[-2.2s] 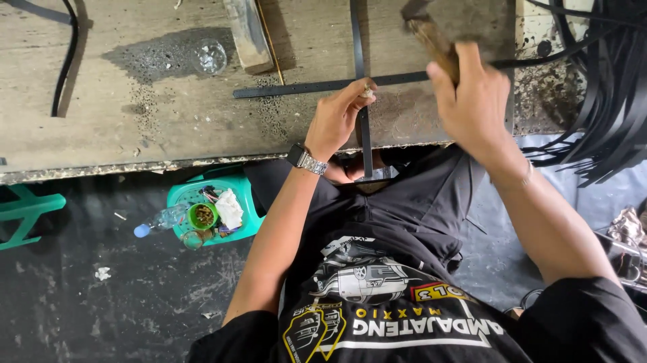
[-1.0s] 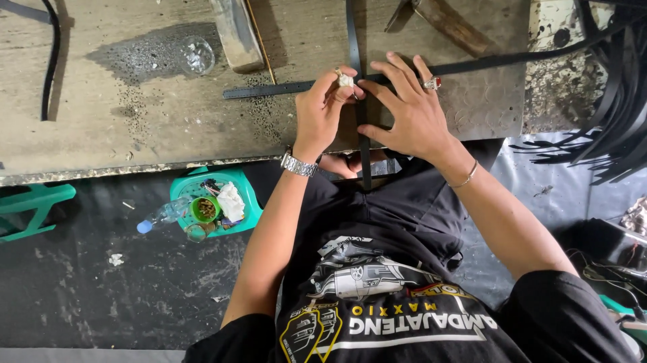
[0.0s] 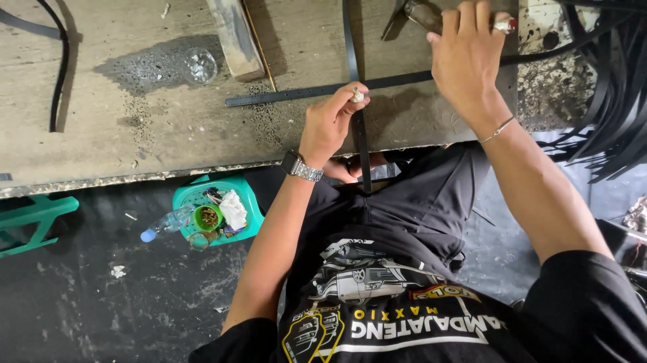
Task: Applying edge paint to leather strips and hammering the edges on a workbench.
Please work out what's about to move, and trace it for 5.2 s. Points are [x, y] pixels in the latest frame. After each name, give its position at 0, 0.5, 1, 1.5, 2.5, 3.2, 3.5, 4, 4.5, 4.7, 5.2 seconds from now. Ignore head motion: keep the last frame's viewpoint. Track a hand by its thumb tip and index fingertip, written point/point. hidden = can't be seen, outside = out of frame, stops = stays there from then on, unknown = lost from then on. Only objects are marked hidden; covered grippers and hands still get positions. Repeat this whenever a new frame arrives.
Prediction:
wooden-handled hammer: [437, 22] [397, 95] [423, 49] [438, 21] [438, 21] [438, 21] [438, 21] [438, 21] [438, 21] [432, 19] [398, 92]
metal hole punch with white wrapped top: [358, 97] [358, 99] [359, 98] [355, 95] [340, 84] [345, 85] [345, 84] [351, 91] [355, 91] stops
left hand: [354, 102]/[364, 92] [357, 99]/[363, 88] [355, 102]/[363, 92] [355, 97]/[358, 102] [342, 85]/[346, 76] [346, 85]/[350, 75] [347, 85]/[351, 75] [352, 93]/[359, 85] [351, 95]/[362, 85] [356, 98]/[363, 86] [358, 98]/[361, 82]
right hand: [429, 36]/[451, 23] [397, 122]/[419, 113] [425, 69]/[446, 54] [357, 122]/[355, 84] [359, 120]/[357, 87] [359, 123]/[358, 86] [359, 122]/[360, 90] [363, 112]/[363, 85] [427, 48]/[443, 16] [439, 38]/[455, 21] [403, 122]/[425, 109]

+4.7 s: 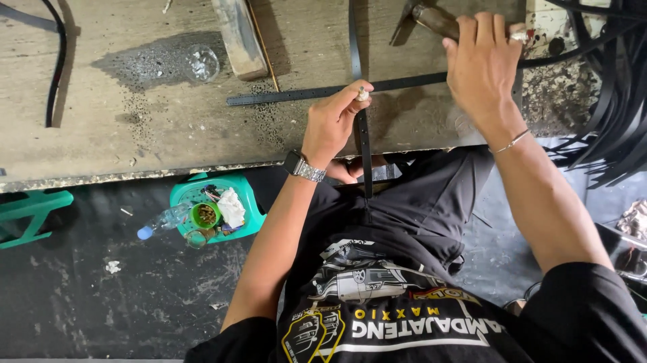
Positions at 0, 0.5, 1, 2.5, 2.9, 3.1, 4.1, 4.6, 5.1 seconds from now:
wooden-handled hammer: [441, 22] [407, 97] [425, 71] [445, 29] [445, 29] [445, 29] [445, 29] [441, 25] [406, 104]
metal hole punch with white wrapped top: [362, 96] [362, 98] [363, 96] [338, 84] [349, 89] [350, 89] [353, 89] [363, 97] [365, 100]
left hand: [361, 100]/[369, 89] [363, 100]/[368, 85] [365, 101]/[370, 90] [338, 83]/[342, 74] [351, 89]/[355, 81] [353, 90]/[357, 81] [355, 90]/[360, 81] [361, 104]/[370, 91] [363, 103]/[370, 92]
right hand: [446, 41]/[463, 25] [409, 127]/[432, 113] [418, 105]/[438, 96] [357, 134]/[365, 95] [360, 133]/[367, 94] [361, 133]/[366, 94] [362, 134]/[367, 95] [440, 38]/[460, 24] [406, 132]/[423, 114]

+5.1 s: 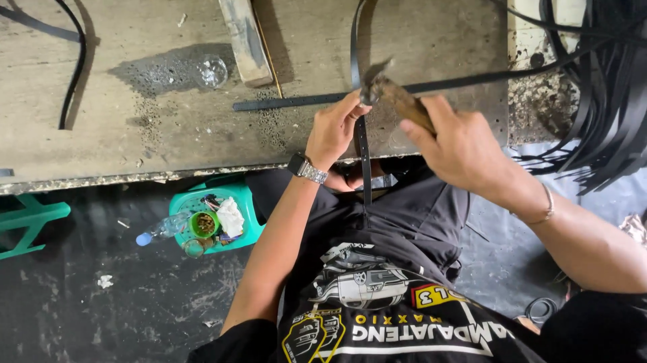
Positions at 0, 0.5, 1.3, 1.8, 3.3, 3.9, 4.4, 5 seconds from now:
wooden-handled hammer: [402, 102] [435, 66] [445, 38] [445, 38] [439, 38] [428, 96] [431, 48] [431, 45]
metal hole punch with white wrapped top: [364, 103] [364, 102] [334, 84] [346, 87] [360, 98] [362, 99] [362, 100] [327, 83]
left hand: [362, 107]/[369, 95] [361, 108]/[370, 96] [329, 78]/[332, 69] [347, 86]/[351, 81] [358, 101]/[366, 91] [362, 102]/[368, 89] [361, 104]/[369, 91] [321, 79]/[327, 70]
right hand: [403, 129]/[419, 113] [428, 86]/[444, 92] [356, 127]/[361, 91] [358, 135]/[368, 99] [436, 53]/[453, 40] [424, 127]/[431, 118] [429, 61]/[445, 50] [356, 124]/[359, 94]

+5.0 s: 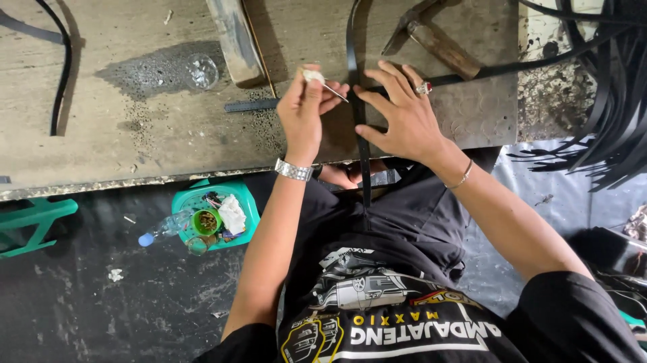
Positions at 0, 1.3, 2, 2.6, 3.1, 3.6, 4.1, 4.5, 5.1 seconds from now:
wooden-handled hammer: [437, 42] [437, 42] [437, 42] [434, 42] [441, 105] [434, 37] [445, 39] stops
metal hole punch with white wrapped top: [325, 85] [342, 88] [353, 95] [360, 97] [358, 99] [359, 98] [311, 81] [333, 93] [345, 95]
left hand: [318, 81]/[325, 70] [344, 89]/[348, 78] [353, 97]/[361, 88] [358, 102]/[366, 91] [362, 103]/[366, 92] [360, 104]/[365, 90] [302, 76]/[307, 68] [330, 89]/[336, 80] [347, 97]/[350, 86]
right hand: [356, 126]/[360, 94] [356, 130]/[359, 95] [356, 131]/[361, 89] [427, 56]/[451, 53] [423, 132]/[443, 110] [430, 53]/[448, 29] [348, 123]/[353, 85] [351, 139]/[353, 100] [354, 140]/[360, 100]

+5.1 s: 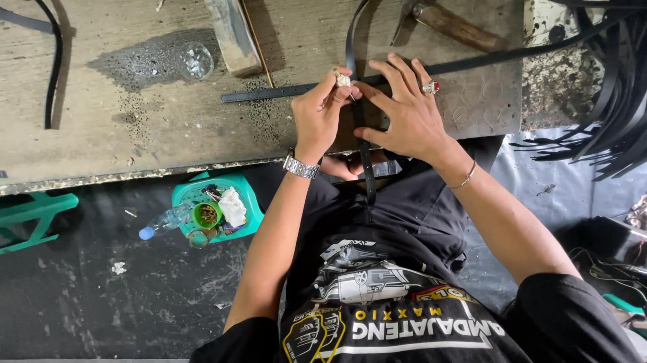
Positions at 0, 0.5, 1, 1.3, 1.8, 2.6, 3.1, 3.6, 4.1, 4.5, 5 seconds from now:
wooden-handled hammer: [449, 24] [449, 24] [449, 24] [444, 22] [411, 93] [442, 26] [452, 21] [452, 21] [452, 21] [452, 21] [446, 22]
metal hole punch with white wrapped top: [346, 85] [347, 84] [353, 89] [356, 93] [360, 95] [359, 94] [321, 72] [338, 84] [345, 86] [348, 87] [360, 95]
left hand: [348, 86]/[351, 76] [351, 85]/[352, 74] [352, 95]/[353, 73] [354, 97]/[362, 83] [360, 99]/[364, 87] [357, 99]/[366, 86] [313, 67]/[319, 56] [337, 82]/[341, 72] [349, 86]/[350, 79] [350, 87]/[351, 76] [355, 99]/[365, 86]
right hand: [355, 131]/[361, 90] [355, 131]/[361, 90] [360, 133]/[362, 83] [446, 41]/[465, 21] [407, 125]/[428, 118] [443, 42]/[462, 26] [356, 114]/[355, 67] [357, 131]/[361, 92] [358, 130]/[358, 90] [359, 132]/[360, 93] [437, 45]/[458, 15]

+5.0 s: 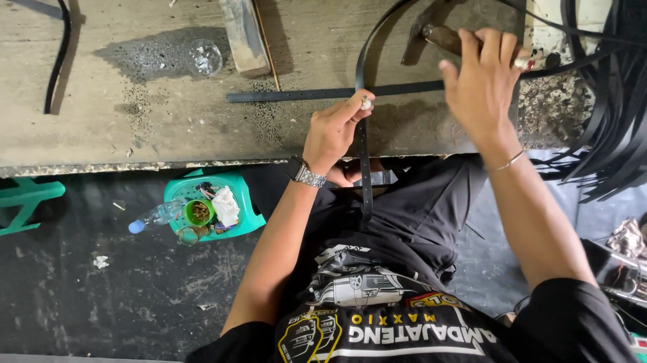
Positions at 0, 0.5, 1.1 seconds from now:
wooden-handled hammer: [452, 41] [439, 75] [404, 111]
right hand: [441, 63]/[463, 36] [438, 95]/[452, 84] [408, 135]/[423, 129]

